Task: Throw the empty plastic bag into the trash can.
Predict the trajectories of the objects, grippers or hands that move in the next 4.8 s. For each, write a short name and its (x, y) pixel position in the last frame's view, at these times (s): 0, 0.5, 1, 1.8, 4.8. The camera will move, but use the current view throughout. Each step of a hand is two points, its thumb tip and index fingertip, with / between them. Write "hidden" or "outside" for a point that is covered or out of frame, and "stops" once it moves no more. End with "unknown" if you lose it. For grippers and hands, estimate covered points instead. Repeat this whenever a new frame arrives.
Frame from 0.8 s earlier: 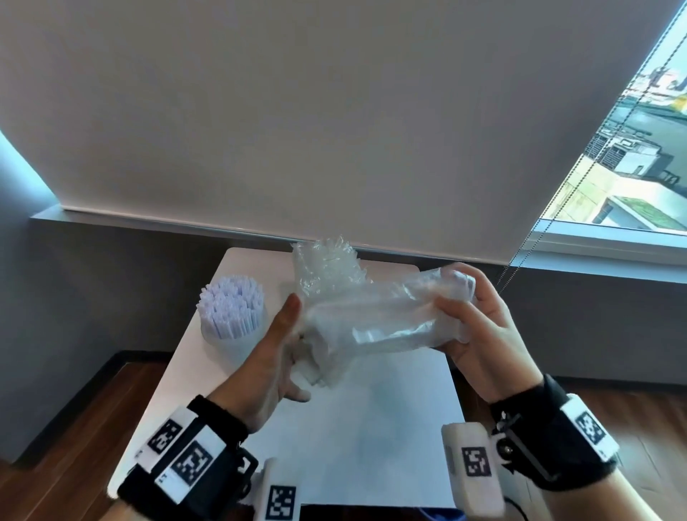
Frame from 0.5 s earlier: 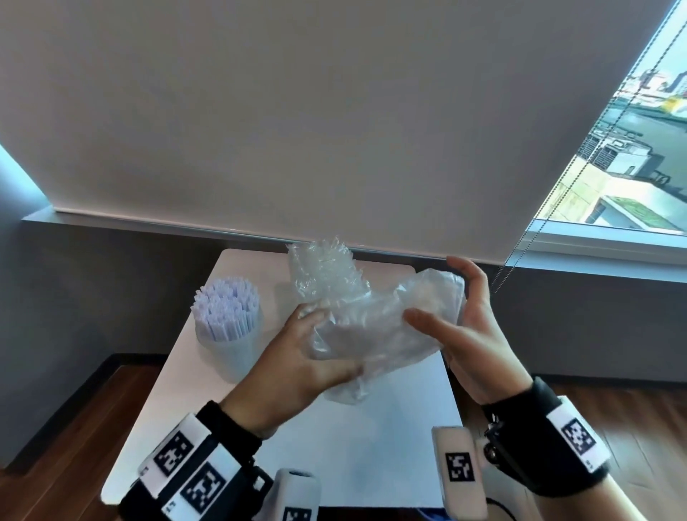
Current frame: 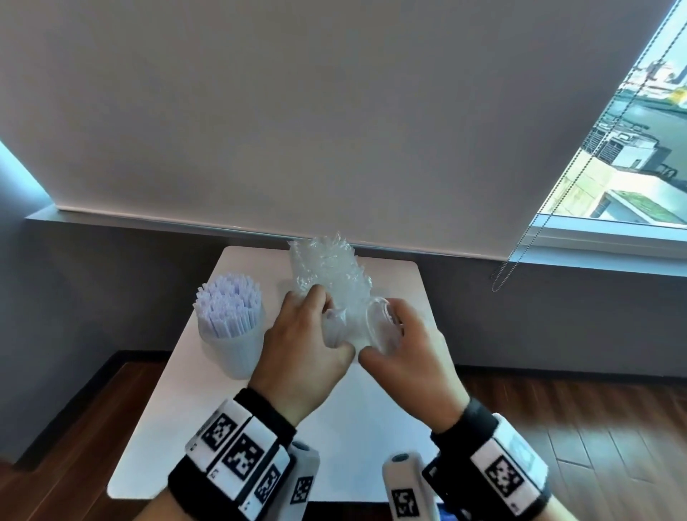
empty clear plastic bag: (360, 328) (334, 327) (361, 326) (361, 349) hidden
left hand: (348, 338)/(335, 313) (329, 298)/(325, 307) (362, 325)/(372, 286) (357, 345)/(368, 316) unknown
right hand: (363, 354)/(367, 317) (370, 341)/(343, 320) (362, 304)/(373, 285) (376, 339)/(363, 334) unknown

